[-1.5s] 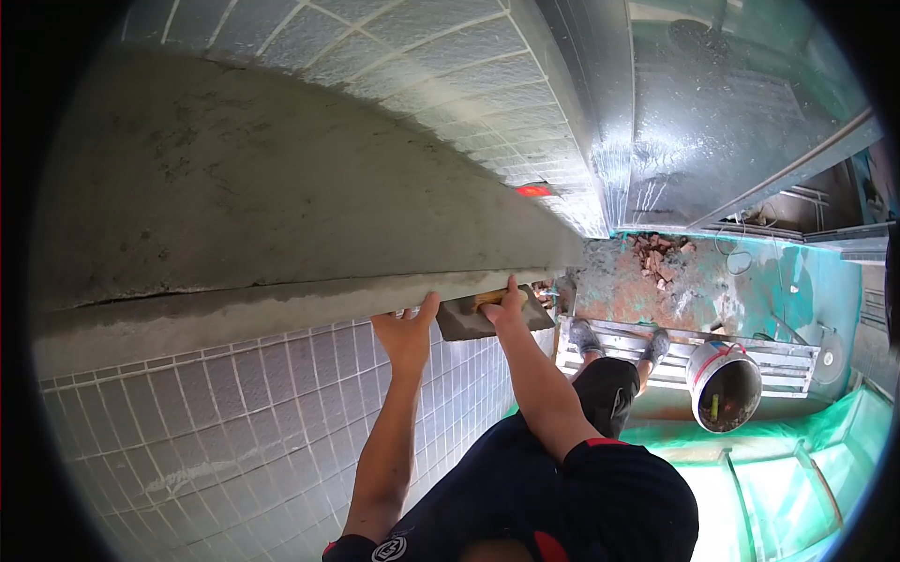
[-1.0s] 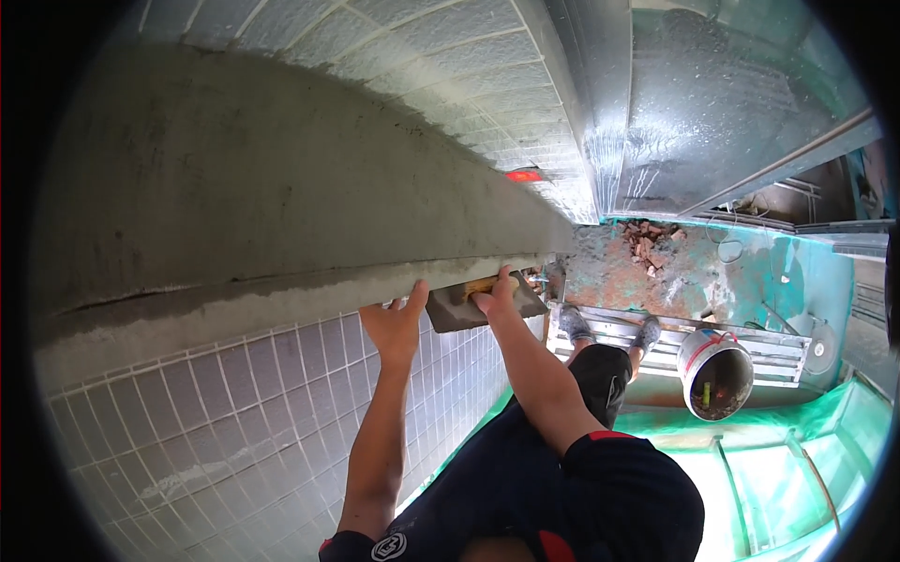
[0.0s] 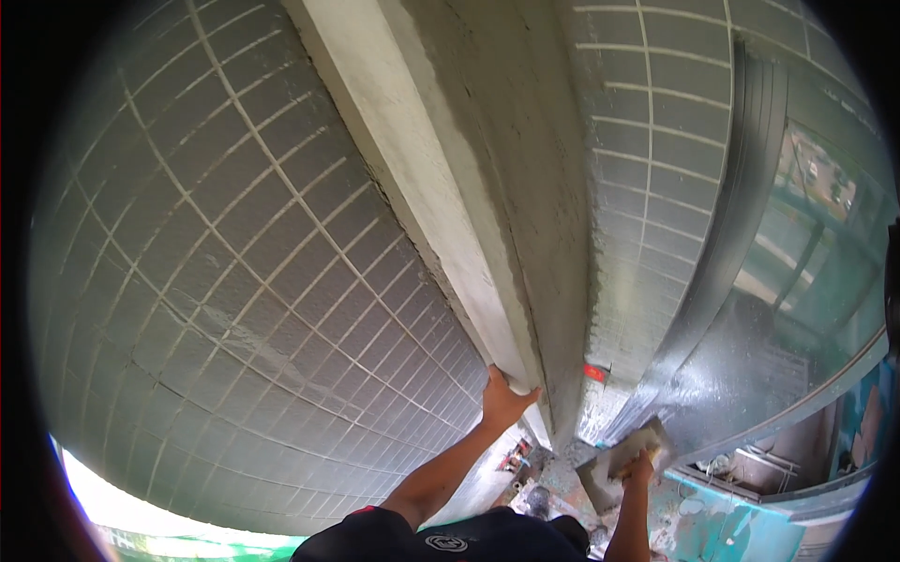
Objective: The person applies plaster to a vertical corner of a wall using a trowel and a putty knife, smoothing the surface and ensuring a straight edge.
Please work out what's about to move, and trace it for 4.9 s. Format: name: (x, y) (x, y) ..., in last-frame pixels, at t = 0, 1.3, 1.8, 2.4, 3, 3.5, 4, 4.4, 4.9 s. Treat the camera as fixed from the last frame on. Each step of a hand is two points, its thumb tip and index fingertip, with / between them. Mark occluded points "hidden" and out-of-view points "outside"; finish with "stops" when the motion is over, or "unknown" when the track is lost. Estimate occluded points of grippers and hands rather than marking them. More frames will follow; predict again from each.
plastering trowel with yellow handle: (624, 464) (532, 403) (470, 343) (533, 346) (597, 181) (540, 178) outside outside hidden
long straightedge board: (443, 218) (411, 324) (502, 378) (378, 219) (437, 227) (436, 152) (469, 101) (456, 83) (451, 87)
left hand: (539, 389)/(505, 369) (494, 385)/(491, 394) (495, 385)/(489, 372) (506, 388)/(490, 365) (519, 389)/(495, 373) (521, 385)/(496, 369) (525, 375)/(514, 361) (506, 371)/(508, 365) (513, 367)/(509, 355)
right hand: (644, 447)/(637, 455) (541, 407)/(539, 409) (480, 394)/(487, 373) (543, 371)/(545, 361) (608, 210)/(616, 199) (561, 215)/(561, 195) outside unknown

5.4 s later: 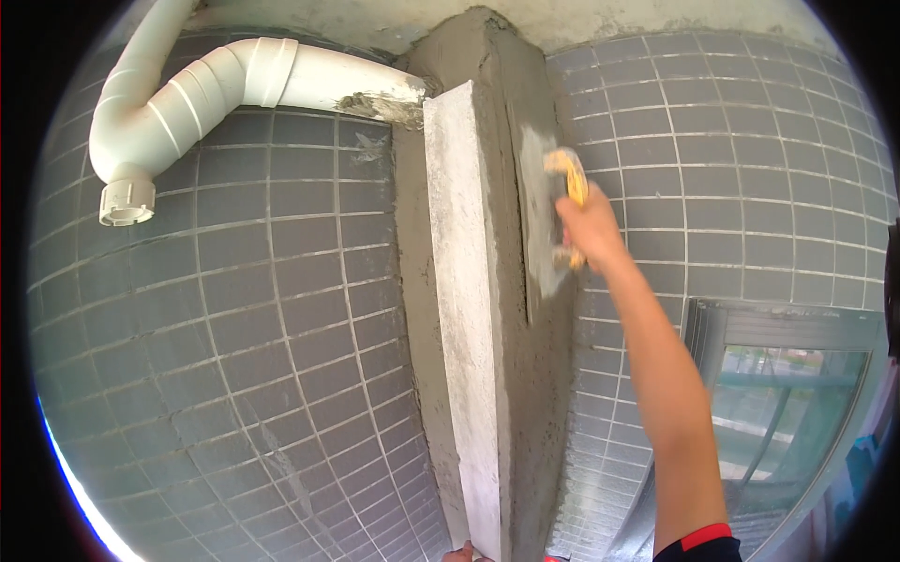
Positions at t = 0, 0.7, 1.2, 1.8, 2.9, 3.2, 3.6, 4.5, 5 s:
plastering trowel with yellow handle: (551, 214) (545, 115) (549, 118) (554, 243) (548, 221) (543, 363) (539, 484) (531, 540) (530, 473)
long straightedge board: (471, 316) (498, 321) (502, 316) (475, 324) (438, 380) (427, 384) (422, 391) (395, 408) (409, 444)
left hand: (477, 551)/(483, 545) (494, 558)/(486, 551) (492, 558)/(485, 554) (490, 561)/(483, 547) outside/(468, 544) outside/(465, 551) outside/(464, 548) outside/(471, 546) outside/(474, 544)
right hand: (562, 202)/(567, 202) (548, 71)/(559, 88) (551, 87)/(558, 98) (565, 216)/(572, 229) (559, 181)/(560, 191) (559, 374)/(567, 363) (547, 494)/(553, 484) (535, 552)/(541, 538) (548, 489)/(555, 478)

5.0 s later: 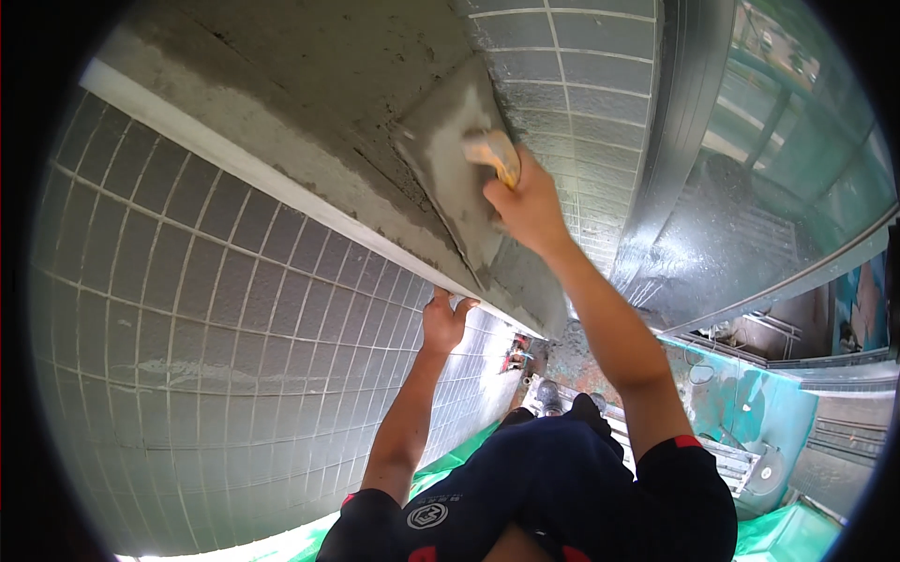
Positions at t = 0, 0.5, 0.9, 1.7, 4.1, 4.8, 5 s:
plastering trowel with yellow handle: (461, 169) (546, 339) (510, 294) (523, 334) (534, 320) (518, 325) (545, 311)
long straightedge board: (316, 204) (335, 252) (358, 251) (410, 300) (433, 316) (438, 296) (455, 295)
left hand: (475, 300)/(453, 279) (454, 307)/(445, 293) (450, 298)/(438, 280) (427, 300)/(410, 284) (389, 296)/(360, 296) (438, 305)/(410, 294) (445, 297)/(418, 285)
right hand: (495, 186)/(502, 164) (558, 331)/(557, 333) (534, 283)/(529, 284) (548, 324)/(542, 325) (554, 315)/(545, 315) (537, 341)/(528, 312) (547, 326)/(546, 322)

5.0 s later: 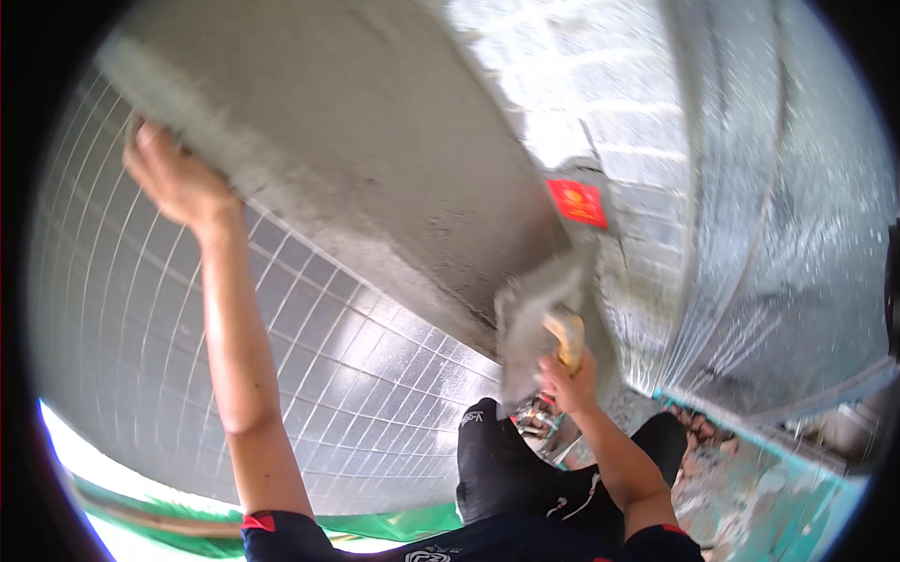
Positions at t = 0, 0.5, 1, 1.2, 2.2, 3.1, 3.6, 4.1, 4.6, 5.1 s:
plastering trowel with yellow handle: (546, 330) (499, 252) (476, 112) (562, 256) (428, 143) (479, 199) (328, 22) outside (509, 169) (551, 261)
long straightedge board: (260, 190) (310, 217) (293, 224) (327, 243) (300, 234) (273, 197) (208, 134) (177, 110) (189, 110) hidden
left hand: (146, 126)/(146, 115) (150, 120)/(149, 95) (146, 127)/(143, 100) (150, 120)/(149, 91) (155, 124)/(147, 101) (171, 128)/(159, 106) (182, 122)/(162, 101) (173, 124)/(161, 104) (174, 121)/(163, 100) unknown
right hand: (543, 362)/(546, 356) (518, 282)/(523, 270) (498, 132)/(514, 127) (570, 296)/(577, 295) (449, 147)/(457, 131) (502, 230)/(506, 204) outside unknown

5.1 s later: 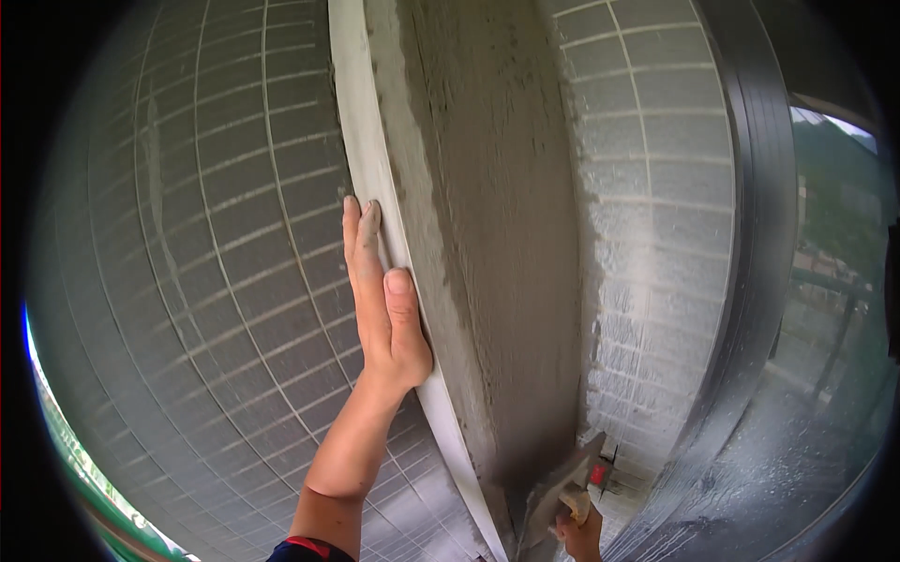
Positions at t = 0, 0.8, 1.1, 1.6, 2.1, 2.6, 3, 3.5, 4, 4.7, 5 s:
plastering trowel with yellow handle: (562, 495) (504, 51) (592, 338) (557, 365) (547, 46) (530, 257) (506, 0) outside hidden hidden hidden
long straightedge board: (401, 246) (379, 97) (366, 90) (353, 77) (385, 104) (385, 100) (396, 94) (411, 147) (429, 408) (352, 154) (335, 158)
left hand: (392, 273)/(367, 208) (367, 143)/(350, 121) (365, 138)/(343, 116) (357, 139)/(335, 112) (378, 166)/(359, 139) (368, 156)/(348, 131) (381, 155)/(354, 128) (394, 129)/(351, 100) (354, 150)/(327, 109) (411, 116)/(343, 107) (398, 111)/(333, 102)
right hand: (561, 517)/(563, 506) (537, 55)/(542, 72) (610, 374)/(603, 352) (561, 391)/(561, 373) (569, 49)/(570, 57) (543, 291)/(547, 276) outside outside unknown

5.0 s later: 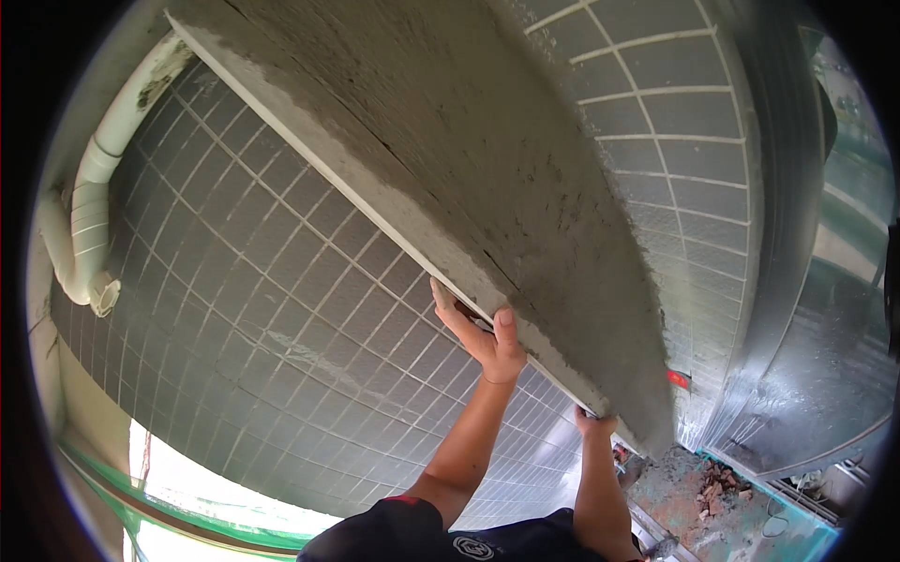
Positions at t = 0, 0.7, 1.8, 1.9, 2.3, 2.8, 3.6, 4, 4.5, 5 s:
long straightedge board: (422, 239) (485, 350) (722, 121) (757, 100) (642, 67) (575, 54) (549, 54) (600, 178) (602, 281) (603, 286)
left hand: (506, 312)/(435, 278) (529, 346)/(478, 315) (651, 450)/(602, 420) (683, 449)/(630, 424) (641, 412)/(587, 372) (544, 499)/(536, 505) (542, 500)/(537, 511) (545, 514)/(539, 524) stops
right hand: (615, 404)/(605, 392) (620, 427)/(608, 413) (642, 489)/(678, 452) (645, 475)/(685, 442) (653, 420)/(688, 385) (629, 358)/(662, 316) (593, 315)/(626, 275) (589, 311)/(618, 274) (587, 321)/(614, 284) (583, 330)/(617, 288)

